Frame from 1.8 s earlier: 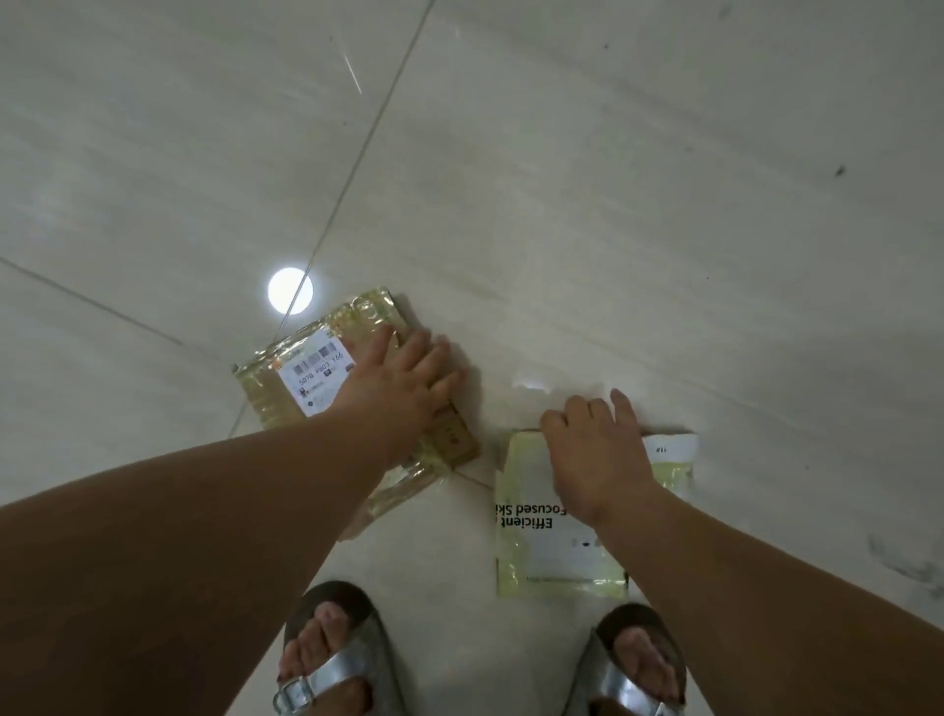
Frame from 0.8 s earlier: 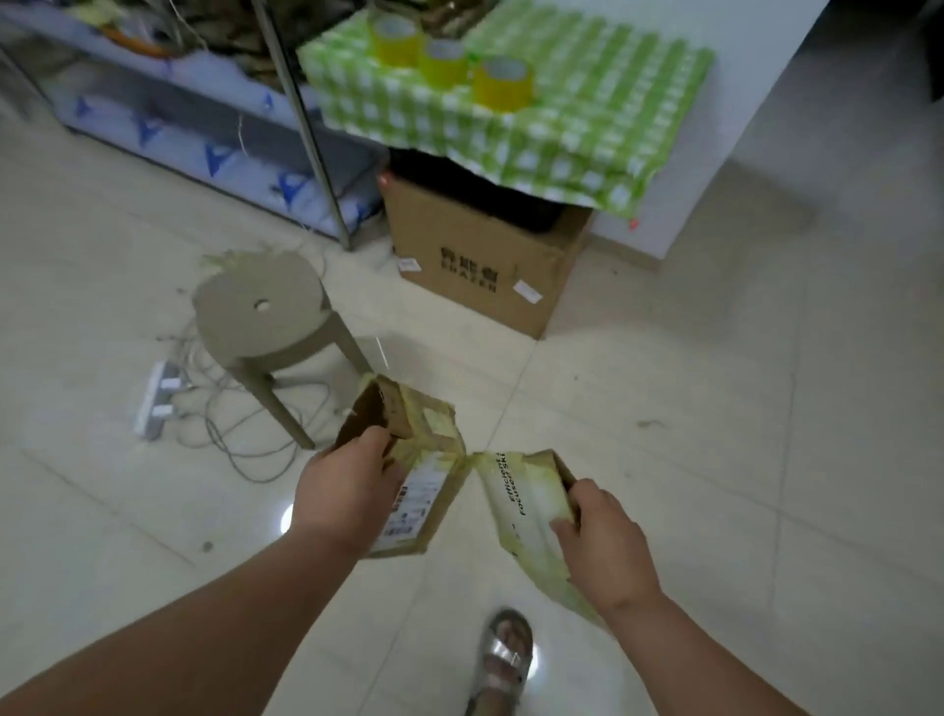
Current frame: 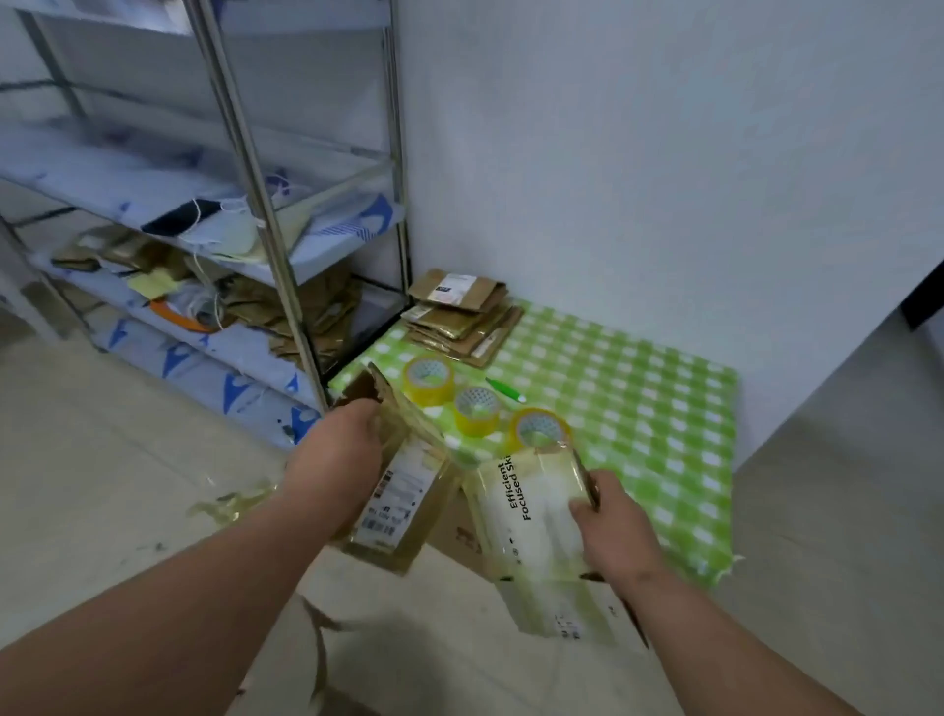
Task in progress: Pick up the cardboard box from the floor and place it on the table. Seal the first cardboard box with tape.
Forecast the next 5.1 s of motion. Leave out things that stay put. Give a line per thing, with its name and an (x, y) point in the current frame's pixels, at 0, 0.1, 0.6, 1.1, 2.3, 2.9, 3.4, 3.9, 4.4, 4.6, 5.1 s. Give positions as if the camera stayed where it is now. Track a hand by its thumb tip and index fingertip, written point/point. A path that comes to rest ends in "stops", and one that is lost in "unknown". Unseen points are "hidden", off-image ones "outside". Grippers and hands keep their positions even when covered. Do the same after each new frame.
flattened brown cardboard box with shipping label: (395, 475) (416, 418) (444, 294) (459, 281) (472, 280) stops
white and pale yellow printed cardboard box: (546, 539) (545, 482) (536, 307) (528, 296) (579, 321) (572, 315) (573, 317) (582, 318) (582, 319) stops
left hand: (366, 417)/(373, 403) (389, 355)/(390, 342) (412, 229)/(416, 223) (432, 223)/(436, 226) (544, 284)/(541, 263) (546, 295)/(540, 300) (546, 298)/(547, 307) (551, 321)/(562, 309) (563, 325)/(560, 310) (574, 334)/(571, 334) (556, 325)/(561, 300)
right hand: (575, 498)/(572, 484) (576, 439)/(578, 428) (575, 294)/(574, 287) (564, 284)/(560, 284) (615, 313)/(608, 304) (618, 317)/(637, 319) (610, 326)/(641, 332) (599, 341)/(614, 332) (591, 341)/(606, 340) (587, 337)/(606, 339) (596, 343)/(621, 319)

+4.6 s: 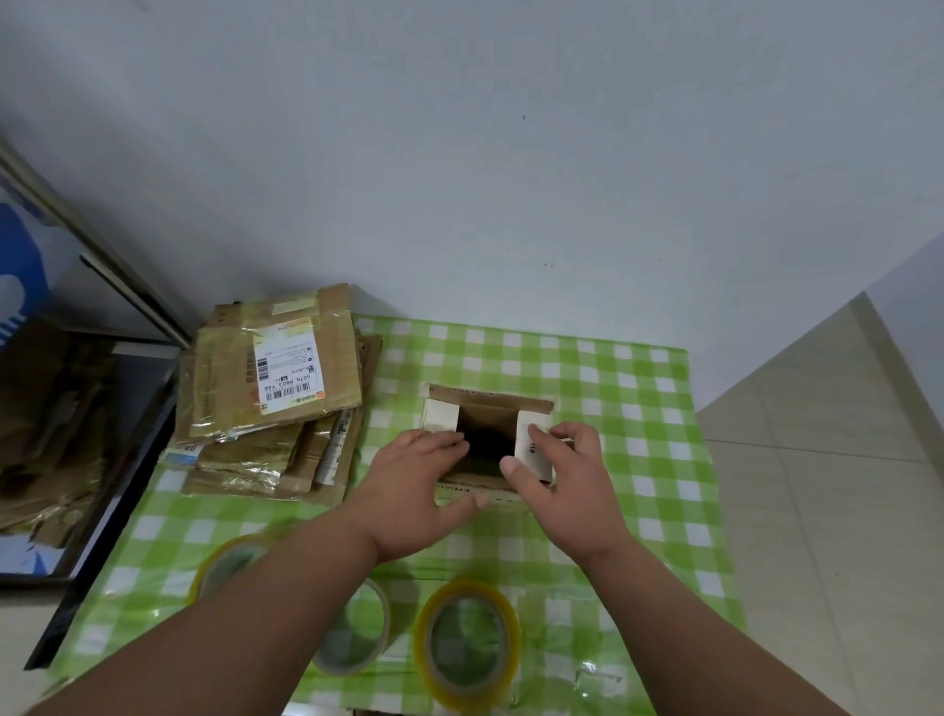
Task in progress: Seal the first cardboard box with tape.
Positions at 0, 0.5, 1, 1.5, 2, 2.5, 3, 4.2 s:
large yellow tape roll: (466, 642) (466, 642) (466, 642) (466, 642) (466, 642) (464, 642) (433, 636) (525, 578)
left hand: (482, 498)/(471, 438) (441, 433)/(437, 372) (443, 439)/(437, 420) (420, 440)/(434, 412) (386, 461)/(381, 423) (372, 556)/(375, 522) (425, 617)/(430, 539) (461, 478)/(455, 504)
right hand: (503, 460)/(529, 426) (517, 451)/(545, 383) (523, 452)/(526, 443) (531, 446)/(522, 441) (567, 476)/(573, 461) (493, 603)/(502, 585) (453, 586)/(459, 529) (520, 554)/(503, 532)

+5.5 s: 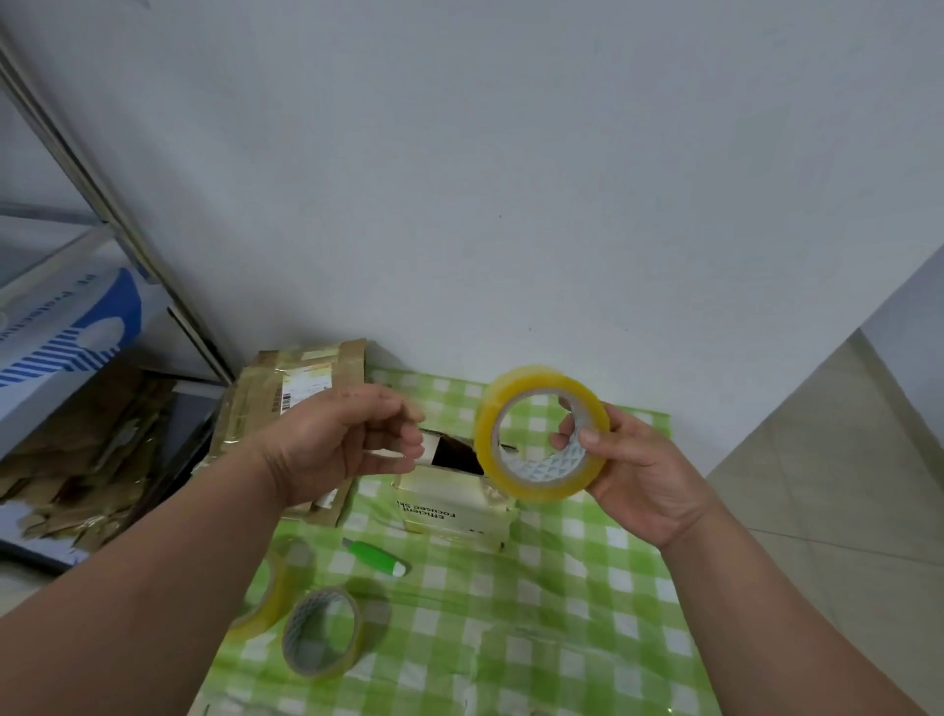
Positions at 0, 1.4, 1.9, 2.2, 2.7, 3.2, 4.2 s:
white and pale yellow printed cardboard box: (454, 492) (454, 492) (456, 468) (455, 470) (453, 468) (458, 474) (470, 463)
left hand: (412, 403)/(422, 423) (403, 451)/(428, 425) (403, 448)/(425, 435) (406, 434)/(427, 426) (402, 427)/(414, 423) (401, 470)/(403, 459) (482, 477)/(455, 416)
right hand: (581, 445)/(557, 410) (534, 389)/(546, 414) (514, 413)/(533, 425) (519, 415)/(541, 433) (509, 408)/(536, 425) (503, 414)/(531, 426) (510, 407)/(528, 425)

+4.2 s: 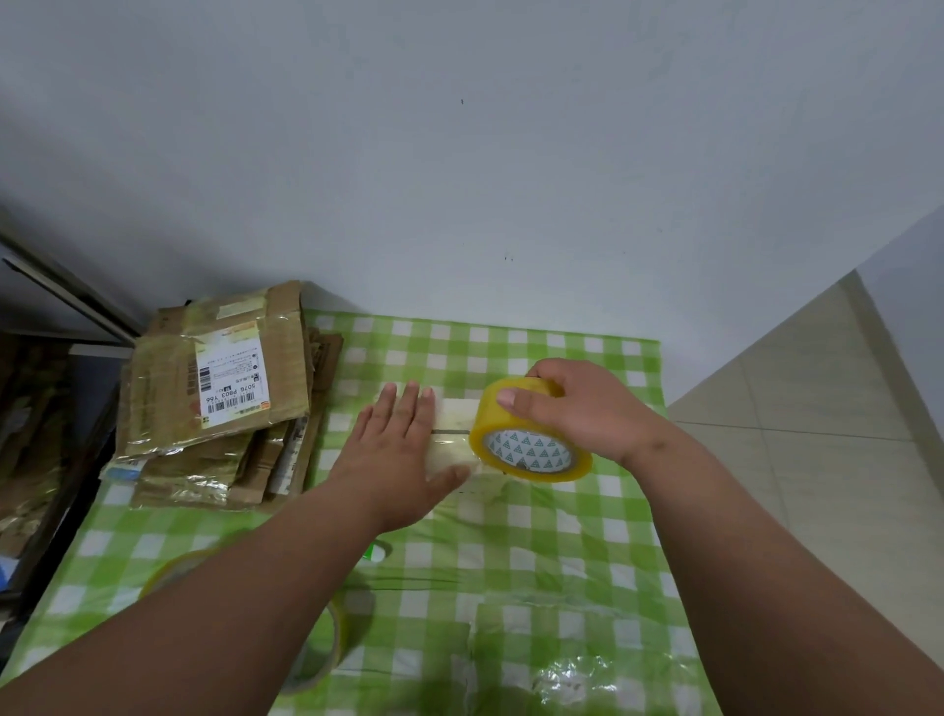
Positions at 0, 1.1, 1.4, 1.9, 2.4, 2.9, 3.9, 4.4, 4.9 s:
white and pale yellow printed cardboard box: (447, 438) (462, 440) (461, 441) (450, 429) (432, 419) (411, 432) stops
large yellow tape roll: (531, 430) (563, 455) (559, 452) (546, 496) (494, 535) (471, 572) (460, 556) (464, 573) (464, 573)
green utility knife: (372, 552) (372, 552) (372, 552) (372, 552) (372, 552) (372, 552) (368, 552) (370, 513) (445, 521)
left hand: (464, 457)/(423, 383) (464, 471)/(454, 395) (465, 476)/(459, 397) (494, 474)/(499, 395) (475, 475)/(475, 404) (422, 493)/(433, 417) (342, 554)/(356, 535) (347, 522)/(363, 509) (441, 545)/(452, 528)
right hand: (496, 386)/(518, 402) (552, 423)/(557, 434) (530, 423)/(543, 435) (545, 486)/(531, 480) (496, 555)/(488, 534) (472, 576)/(471, 565) (474, 533)/(481, 519) (484, 530)/(489, 520) (446, 560)/(444, 544)

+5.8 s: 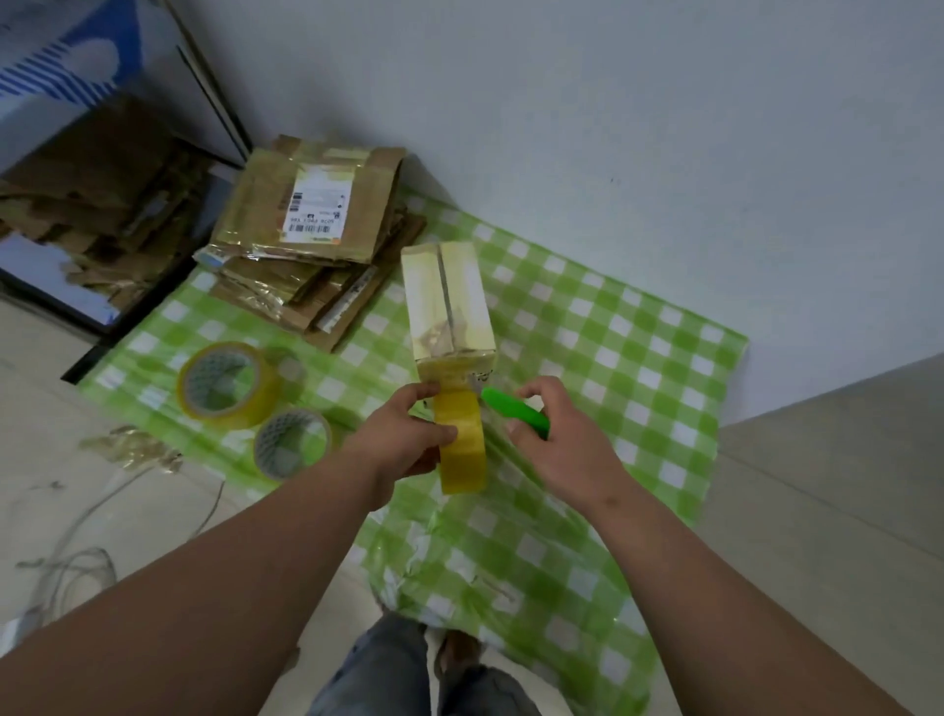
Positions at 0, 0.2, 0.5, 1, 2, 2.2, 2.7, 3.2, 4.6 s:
large yellow tape roll: (460, 440) (458, 443) (455, 443) (440, 476) (435, 482) (432, 483) (428, 475) (405, 464) (443, 485)
green utility knife: (513, 409) (507, 404) (471, 371) (463, 358) (447, 418) (440, 417) (445, 411) (456, 403) hidden
left hand: (455, 433)/(445, 390) (453, 440)/(448, 393) (453, 447)/(446, 395) (436, 484)/(442, 420) (436, 439)/(440, 426) (436, 441)/(440, 427) (433, 436)/(439, 427) (430, 404)/(428, 414) (444, 414)/(443, 425)
right hand: (509, 416)/(513, 392) (499, 409)/(504, 397) (476, 383)/(478, 369) (468, 366)/(465, 332) (460, 414)/(457, 416) (452, 414)/(450, 415) (457, 412)/(455, 410) (468, 397)/(465, 403) (484, 400)/(485, 407)

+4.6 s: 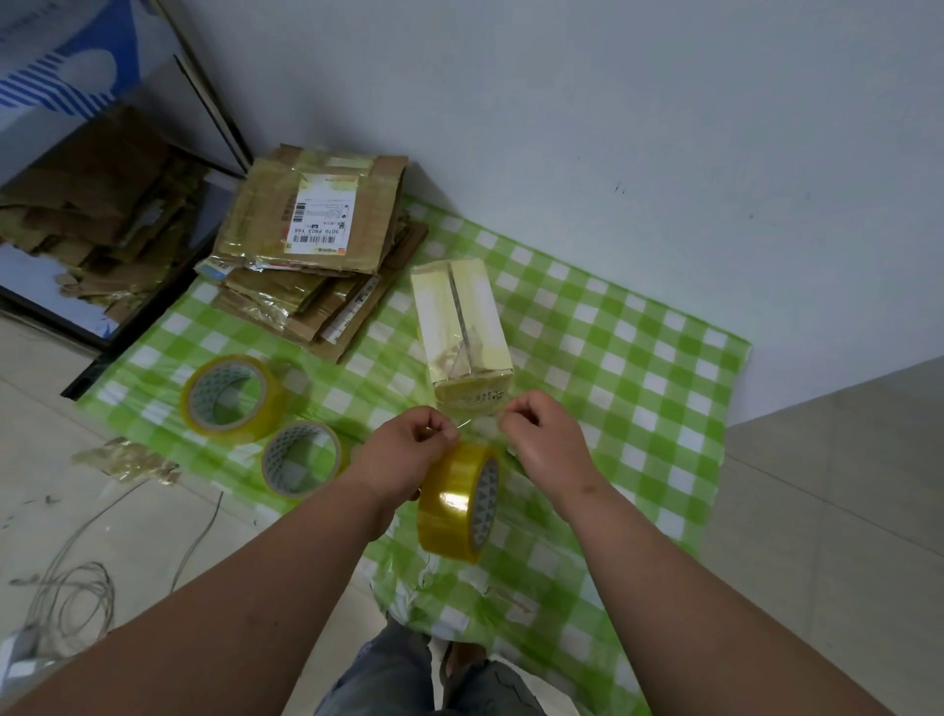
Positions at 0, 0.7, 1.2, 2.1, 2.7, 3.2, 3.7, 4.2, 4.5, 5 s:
white and pale yellow printed cardboard box: (462, 332) (462, 332) (462, 332) (462, 332) (462, 332) (462, 332) (474, 333) (498, 332) (494, 329) (490, 322)
large yellow tape roll: (459, 499) (478, 454) (545, 476) (588, 389) (579, 354) (566, 365) (561, 385) (539, 404) (517, 383) hidden
left hand: (456, 427)/(456, 437) (430, 381)/(433, 394) (418, 370)/(417, 377) (396, 353)/(389, 357) (400, 374)/(399, 382) (420, 387)/(420, 401) (422, 356)/(430, 348) (471, 376)/(465, 326) (460, 378)/(463, 324) (432, 358)/(432, 330)
right hand: (496, 411)/(498, 418) (465, 472)/(476, 465) (514, 439)/(569, 468) (583, 367)/(621, 382) (542, 319)/(568, 336) (528, 337)/(545, 343) (534, 354)/(555, 368) (527, 365)/(530, 364) (486, 379)/(520, 368) (479, 369)/(520, 376)

